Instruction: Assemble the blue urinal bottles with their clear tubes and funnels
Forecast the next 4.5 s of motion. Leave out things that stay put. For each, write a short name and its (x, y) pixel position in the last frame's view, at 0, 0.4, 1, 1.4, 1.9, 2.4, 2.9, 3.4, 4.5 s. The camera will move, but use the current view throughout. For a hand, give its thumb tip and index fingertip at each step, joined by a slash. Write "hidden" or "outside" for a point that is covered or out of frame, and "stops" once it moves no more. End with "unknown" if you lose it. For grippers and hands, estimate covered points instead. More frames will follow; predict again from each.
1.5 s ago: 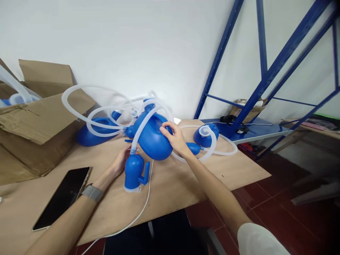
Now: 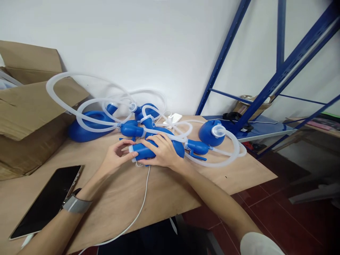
blue funnel with handle: (144, 151) (142, 158) (145, 151) (145, 151) (146, 147) (144, 150) (144, 151) (145, 152) (143, 154)
clear lid with retaining ring: (132, 153) (130, 161) (133, 152) (134, 152) (135, 153) (134, 159) (130, 158) (126, 144) (129, 146)
left hand: (138, 152)/(134, 145) (141, 158)/(129, 155) (144, 155)/(138, 145) (146, 157)/(138, 145) (146, 153)/(142, 143) (141, 158)/(143, 151) (128, 159)/(132, 160) (115, 153)/(116, 135) (137, 159)/(128, 164)
right hand: (137, 161)/(138, 144) (136, 169)/(137, 151) (140, 160)/(143, 143) (141, 159)/(144, 141) (142, 152)/(146, 138) (141, 156)/(143, 142) (140, 155)/(144, 143) (142, 158)/(145, 142) (139, 163)/(141, 145)

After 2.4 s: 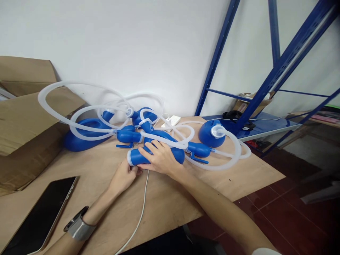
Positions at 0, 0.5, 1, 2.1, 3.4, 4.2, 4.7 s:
blue funnel with handle: (140, 157) (140, 158) (141, 159) (139, 162) (118, 148) (119, 157) (119, 157)
clear lid with retaining ring: (131, 167) (127, 166) (122, 151) (122, 155) (131, 157) stops
left hand: (138, 166)/(140, 158) (125, 167)/(129, 168) (111, 161)/(112, 143) (133, 167)/(123, 174) (109, 145)/(107, 148) (106, 155)/(110, 153) (109, 157)/(108, 154)
right hand: (137, 163)/(139, 148) (135, 163)/(140, 149) (138, 166)/(141, 148) (135, 172)/(136, 152) (131, 174)/(136, 166) (142, 146)/(140, 156) (151, 130)/(145, 134)

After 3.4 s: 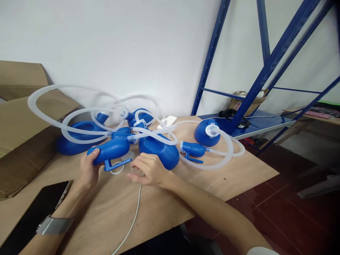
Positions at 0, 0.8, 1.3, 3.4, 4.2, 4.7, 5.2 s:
blue urinal bottle: (160, 149) (160, 149) (160, 149) (156, 150) (155, 154) (154, 157) (151, 158)
blue funnel with handle: (112, 150) (112, 159) (112, 160) (103, 172) stops
clear corrugated tube: (159, 137) (158, 143) (157, 139) (150, 124) stops
left hand: (102, 148)/(100, 150) (99, 157)/(103, 156) (102, 160)/(102, 156) (102, 151)/(100, 151) (123, 120)/(130, 133) (135, 124)/(125, 138) (133, 126)/(123, 136)
right hand: (124, 176)/(130, 167) (134, 147)/(134, 157) (144, 131)/(138, 136) (141, 124)/(142, 114) (134, 128)/(130, 120) (135, 134)/(135, 125) (122, 135)/(126, 137)

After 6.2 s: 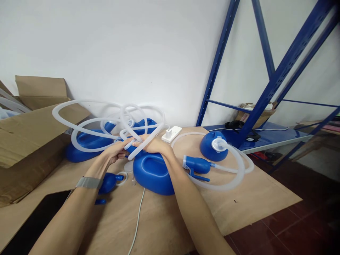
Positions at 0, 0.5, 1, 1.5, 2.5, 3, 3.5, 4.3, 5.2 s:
clear corrugated tube: (147, 140) (147, 140) (147, 143) (134, 127) (136, 132) stops
left hand: (137, 137)/(126, 145) (138, 139)/(126, 145) (133, 133)/(120, 145) (111, 140)/(100, 150) (133, 143)/(131, 145) (138, 143)/(137, 139) (141, 141)/(137, 144) (142, 141)/(136, 143) (136, 141)/(133, 140)
right hand: (127, 147)/(126, 145) (130, 144)/(126, 144) (128, 141)/(128, 137) (134, 134)/(141, 121) (129, 160)/(130, 138) (130, 158)/(131, 149) (128, 161)/(132, 153) (128, 162)/(135, 154) (145, 141)/(146, 142)

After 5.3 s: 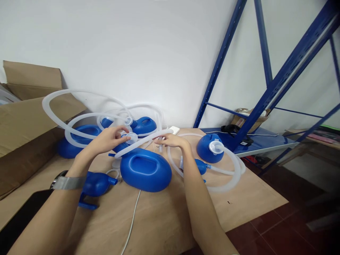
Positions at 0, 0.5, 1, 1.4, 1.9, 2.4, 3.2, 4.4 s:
blue urinal bottle: (145, 169) (127, 173) (152, 168) (166, 193) (176, 195) (176, 194) stops
clear corrugated tube: (143, 140) (136, 130) (163, 168) stops
left hand: (132, 137)/(129, 135) (122, 128)/(118, 127) unknown
right hand: (152, 142)/(151, 141) (154, 154)/(153, 154) (164, 145)/(158, 146) (166, 173)/(165, 163) (173, 174)/(172, 169) (173, 173)/(171, 169) stops

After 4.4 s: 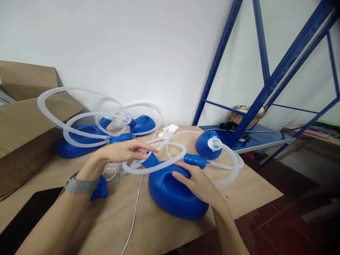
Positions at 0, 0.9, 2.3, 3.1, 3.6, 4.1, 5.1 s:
blue urinal bottle: (175, 188) (173, 189) (173, 179) (167, 173) stops
blue funnel with handle: (99, 188) (99, 188) (99, 188) (94, 183) (115, 167) (114, 166) (115, 170)
white plastic ring: (146, 155) (146, 154) (119, 134) (92, 163) (94, 160) (97, 156) (99, 160)
left hand: (150, 158)/(157, 156) (152, 162)/(139, 163) (126, 141)/(120, 144) (101, 160)/(97, 163) (105, 153)/(103, 156) (97, 153)/(104, 143) (114, 157)/(110, 145)
right hand: (171, 171)/(168, 165) (172, 172)/(171, 165) (172, 160)/(172, 157) (98, 191)/(103, 167) (128, 158)/(115, 159) (125, 159)/(122, 156) (124, 162)/(123, 159)

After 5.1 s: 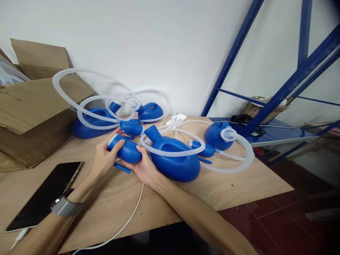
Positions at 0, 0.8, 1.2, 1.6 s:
blue funnel with handle: (126, 151) (107, 154) (97, 158) (95, 157)
clear lid with retaining ring: (123, 148) (123, 148) (128, 157) (130, 147)
left hand: (125, 138)/(121, 128) (107, 138)/(105, 141) (101, 140)/(98, 141) (123, 143)/(123, 145)
right hand: (135, 145)/(133, 142) (117, 173)/(121, 163) (118, 168)/(124, 161) (127, 146)/(126, 149)

